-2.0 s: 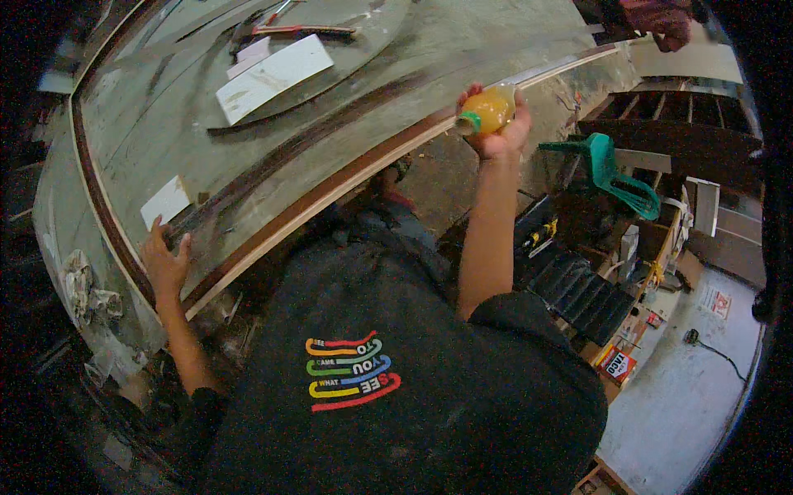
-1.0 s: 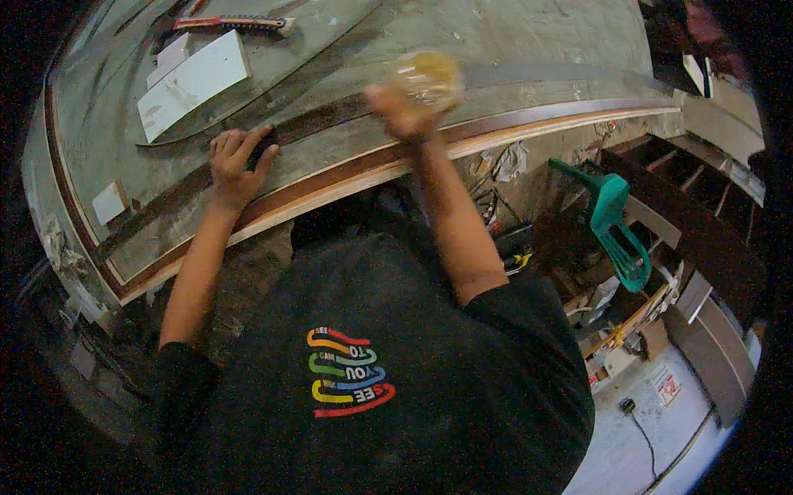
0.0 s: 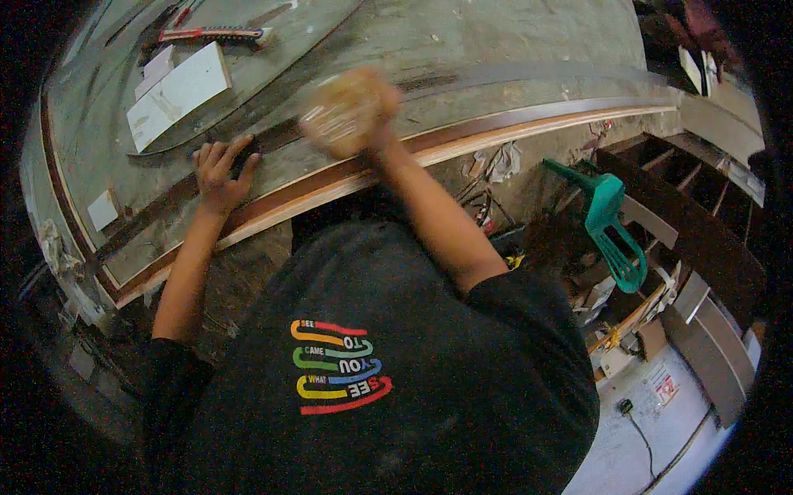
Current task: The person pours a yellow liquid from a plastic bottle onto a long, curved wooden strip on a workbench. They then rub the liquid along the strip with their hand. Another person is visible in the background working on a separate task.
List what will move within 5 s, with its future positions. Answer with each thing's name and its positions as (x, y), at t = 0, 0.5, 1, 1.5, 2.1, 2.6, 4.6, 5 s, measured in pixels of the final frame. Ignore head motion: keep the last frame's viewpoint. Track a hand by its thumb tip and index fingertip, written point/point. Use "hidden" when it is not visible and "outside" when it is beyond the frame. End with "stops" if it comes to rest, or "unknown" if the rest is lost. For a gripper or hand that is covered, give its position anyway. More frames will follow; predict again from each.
plastic bottle of yellow liquid with green cap: (344, 111) (507, 76) (467, 69) (274, 134) (323, 112) (518, 75) (531, 64) (589, 60)
long dark wooden strip: (428, 82) (422, 86) (415, 87) (406, 84) (403, 85) (416, 84) (450, 77) (443, 77)
left hand: (255, 152)/(249, 136) (255, 153)/(248, 137) (253, 154)/(247, 137) (252, 146)/(244, 131) (258, 149)/(251, 134) (257, 150)/(251, 135) (230, 162)/(226, 149) (233, 164)/(230, 150)
right hand: (322, 120)/(366, 73) (441, 73)/(480, 64) (407, 68)/(436, 55) (271, 160)/(279, 110) (292, 129)/(342, 92) (486, 66)/(505, 72) (470, 62)/(506, 49) (549, 45)/(580, 49)

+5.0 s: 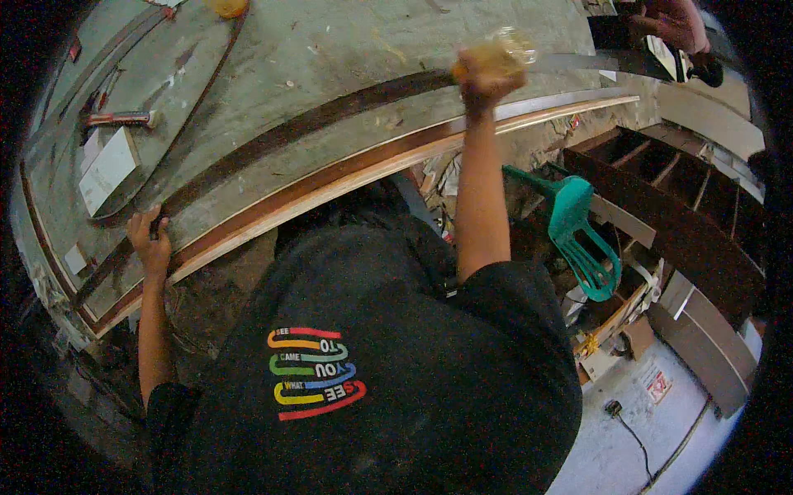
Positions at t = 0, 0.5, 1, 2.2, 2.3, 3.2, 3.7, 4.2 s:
plastic bottle of yellow liquid with green cap: (498, 58) (443, 69) (290, 115) (560, 54) (558, 55) (484, 76) (575, 57) (585, 60)
long dark wooden strip: (347, 105) (331, 111) (374, 90) (359, 98) (357, 96) (345, 104) (340, 108) (337, 104)
left hand: (162, 219)/(157, 208) (161, 217)/(155, 206) (162, 213)/(155, 203) (151, 224)/(145, 215) (151, 224)/(146, 214) (150, 226)/(141, 214) (150, 224)/(141, 220) (149, 229)/(136, 219)
right hand: (446, 51)/(485, 47) (391, 82)/(419, 67) (270, 136)/(299, 71) (521, 43)/(562, 51) (516, 53)/(556, 47) (447, 81)/(485, 54) (549, 46)/(569, 49) (574, 39)/(593, 54)

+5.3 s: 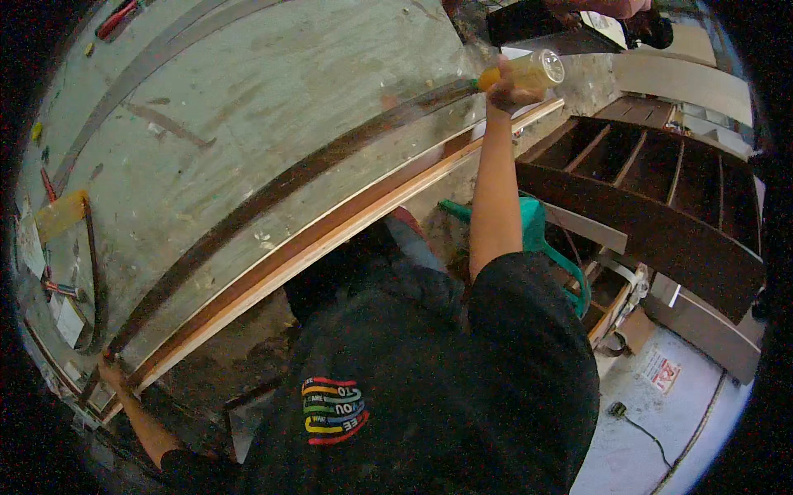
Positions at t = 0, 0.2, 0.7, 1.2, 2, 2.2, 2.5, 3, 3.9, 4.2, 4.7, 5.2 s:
plastic bottle of yellow liquid with green cap: (523, 72) (439, 103) (500, 79) (451, 110) (467, 98) (529, 75) (566, 91) (545, 104) (563, 69) (585, 110) (525, 68) (608, 146)
long dark wooden strip: (273, 193) (274, 199) (273, 213) (273, 200) (263, 197) (257, 201) (263, 195) (261, 200) (262, 203) (262, 201) (262, 197) (244, 202)
right hand: (498, 66)/(519, 66) (406, 105)/(420, 87) (458, 80)/(482, 62) (443, 99)/(438, 98) (431, 100)/(457, 86) (513, 65)/(538, 66) (533, 73)/(559, 78) (498, 94)/(519, 83) (559, 64)/(563, 55) (539, 97)/(547, 85) (517, 56)/(536, 54) (634, 142)/(617, 121)

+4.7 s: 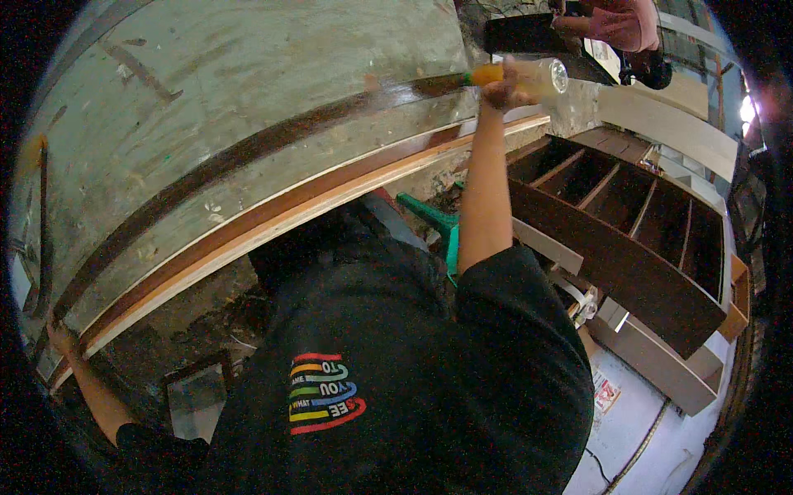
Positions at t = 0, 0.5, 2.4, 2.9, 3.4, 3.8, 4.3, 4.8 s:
plastic bottle of yellow liquid with green cap: (520, 78) (588, 171) (656, 162) (118, 232) (217, 176) (323, 159) (92, 272) (99, 254)
long dark wooden strip: (221, 163) (188, 177) (184, 179) (197, 165) (185, 174) (124, 231) (90, 261) (81, 273)
left hand: (57, 312)/(47, 304) (62, 308)/(53, 298) (66, 307)/(57, 297) (65, 301)/(57, 292) (66, 298)/(58, 290) (71, 287)/(61, 280) (66, 286)/(54, 278) (45, 306)/(33, 310)
right hand: (516, 64)/(535, 67) (616, 173)/(603, 149) (611, 83)/(632, 99) (101, 260)/(93, 239) (190, 200)/(189, 187) (288, 162)/(289, 144) (92, 287)/(82, 260) (95, 271)/(90, 242)

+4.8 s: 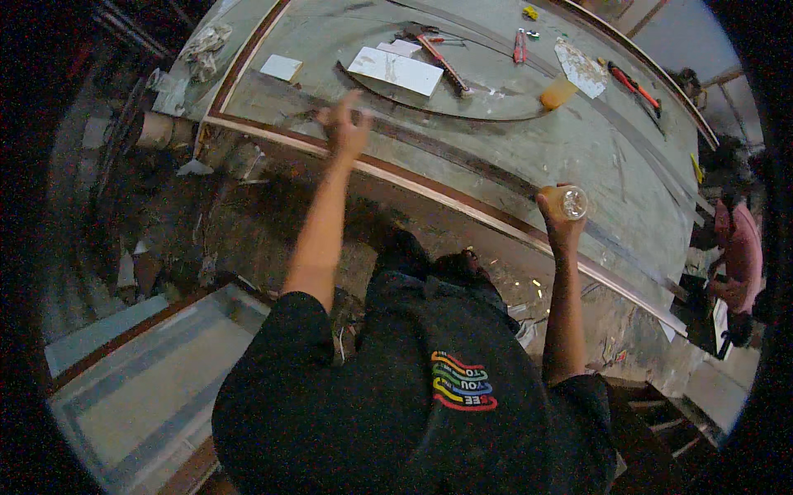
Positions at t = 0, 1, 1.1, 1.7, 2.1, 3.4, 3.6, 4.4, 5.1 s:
plastic bottle of yellow liquid with green cap: (565, 202) (511, 179) (505, 176) (366, 103) (274, 85) (423, 155) (465, 202) (530, 283) (526, 306)
long dark wooden strip: (502, 176) (421, 135) (418, 137) (392, 123) (444, 144) (451, 145) (421, 133) (491, 167) (501, 165)
left hand: (366, 114)/(354, 92) (248, 80)/(239, 70) (249, 89)/(239, 73) (254, 97)/(237, 76) (255, 92)/(238, 78) (247, 86)/(245, 79) (242, 86)/(242, 77) (412, 162)/(433, 129) (412, 140)/(423, 130)
right hand: (540, 198)/(558, 188) (487, 177)/(514, 158) (480, 176)/(507, 156) (345, 111)/(360, 95) (258, 93)/(267, 73) (450, 145)/(426, 135) (492, 203)/(470, 184) (551, 297)/(539, 277) (534, 330)/(531, 310)

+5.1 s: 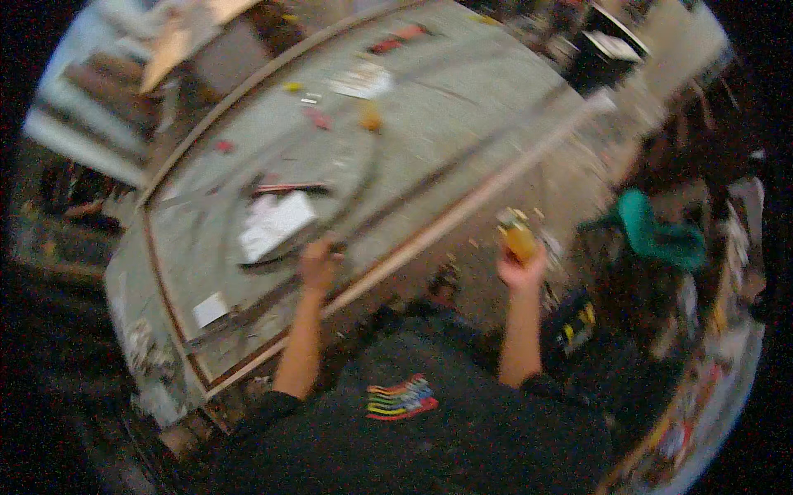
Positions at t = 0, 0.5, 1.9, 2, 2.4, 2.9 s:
plastic bottle of yellow liquid with green cap: (518, 238) (536, 269) (502, 150) (490, 149) (491, 139) (565, 85)
long dark wooden strip: (399, 200) (396, 199) (492, 123) (493, 121) (487, 124) (488, 127)
left hand: (338, 254)/(336, 241) (332, 253)/(329, 235) (412, 204)/(392, 185) (422, 195)/(409, 177) (425, 192)/(417, 182) (421, 197)/(414, 186)
right hand: (541, 239)/(524, 235) (551, 267)/(540, 258) (484, 155)/(493, 131) (477, 157)/(482, 133) (469, 143)/(477, 136) (554, 82)/(560, 78)

